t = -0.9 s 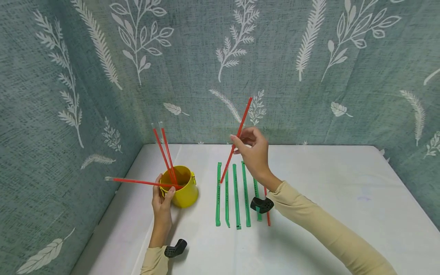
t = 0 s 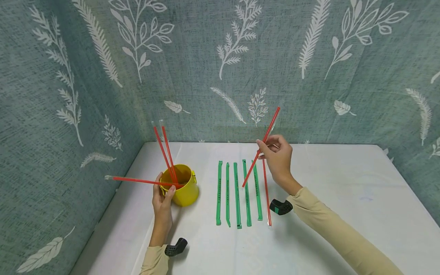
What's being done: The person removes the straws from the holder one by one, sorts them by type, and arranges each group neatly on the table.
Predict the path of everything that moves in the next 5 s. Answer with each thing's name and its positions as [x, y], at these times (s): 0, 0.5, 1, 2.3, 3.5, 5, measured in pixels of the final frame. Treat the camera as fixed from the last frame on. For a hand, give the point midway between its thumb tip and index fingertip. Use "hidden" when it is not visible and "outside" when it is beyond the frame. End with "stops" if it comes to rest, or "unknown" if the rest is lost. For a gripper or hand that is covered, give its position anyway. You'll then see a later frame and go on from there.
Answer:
red wrapped straw: [261, 147] [271, 150] [274, 164] [275, 185] stops
right hand: [255, 141] [266, 142] [268, 153] [267, 174] [258, 167] [207, 153]

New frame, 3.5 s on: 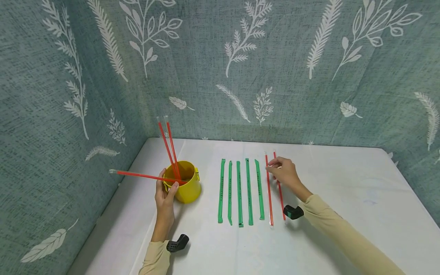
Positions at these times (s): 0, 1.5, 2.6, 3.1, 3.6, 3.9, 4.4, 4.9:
red wrapped straw: [174, 152] [174, 152] [174, 152] [174, 152] [173, 153] [173, 153] [180, 148] [193, 139]
right hand: [262, 166] [213, 151] [179, 149] [171, 154] [169, 156] [170, 157] [175, 151] [186, 140]

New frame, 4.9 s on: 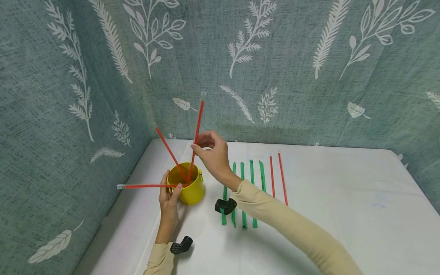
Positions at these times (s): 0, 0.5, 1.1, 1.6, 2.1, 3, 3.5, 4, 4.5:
red wrapped straw: [196, 141] [213, 138] [238, 135] [257, 138] [273, 138] [291, 149] [298, 158] [297, 170] [298, 181]
right hand: [189, 142] [206, 138] [231, 135] [251, 136] [266, 135] [284, 144] [291, 152] [290, 160] [290, 171]

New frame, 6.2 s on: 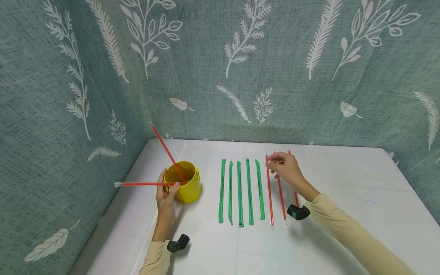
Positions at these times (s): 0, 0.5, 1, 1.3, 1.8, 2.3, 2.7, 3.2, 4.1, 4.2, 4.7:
red wrapped straw: [152, 184] [152, 184] [152, 184] [152, 184] [152, 184] [152, 184] [154, 186] [158, 178] [187, 148] [192, 141] [217, 129]
right hand: [260, 161] [235, 160] [203, 161] [184, 163] [160, 172] [156, 182] [158, 182] [160, 180] [181, 148] [187, 143] [212, 132]

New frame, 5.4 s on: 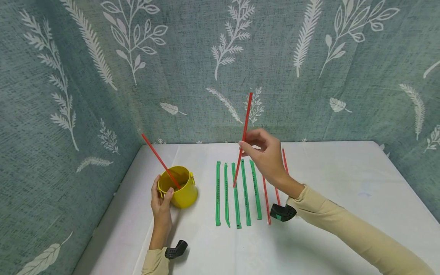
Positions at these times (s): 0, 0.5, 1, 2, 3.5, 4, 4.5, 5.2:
red wrapped straw: [243, 140] [264, 151] [285, 162] [301, 176] [300, 184] [302, 187] [302, 187] [303, 192]
right hand: [236, 141] [258, 150] [281, 158] [295, 165] [294, 172] [297, 177] [297, 176] [287, 167]

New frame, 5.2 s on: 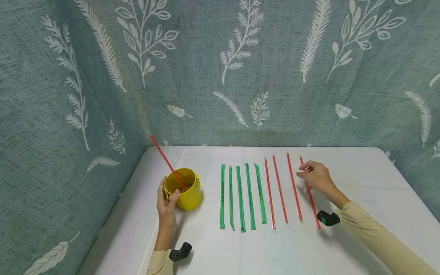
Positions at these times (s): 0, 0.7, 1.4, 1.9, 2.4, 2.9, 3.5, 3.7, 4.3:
red wrapped straw: [168, 163] [168, 163] [168, 163] [168, 163] [168, 163] [168, 163] [169, 163] [168, 164] [175, 147]
right hand: [292, 171] [264, 163] [241, 159] [220, 157] [196, 157] [173, 158] [166, 164] [165, 166] [170, 148]

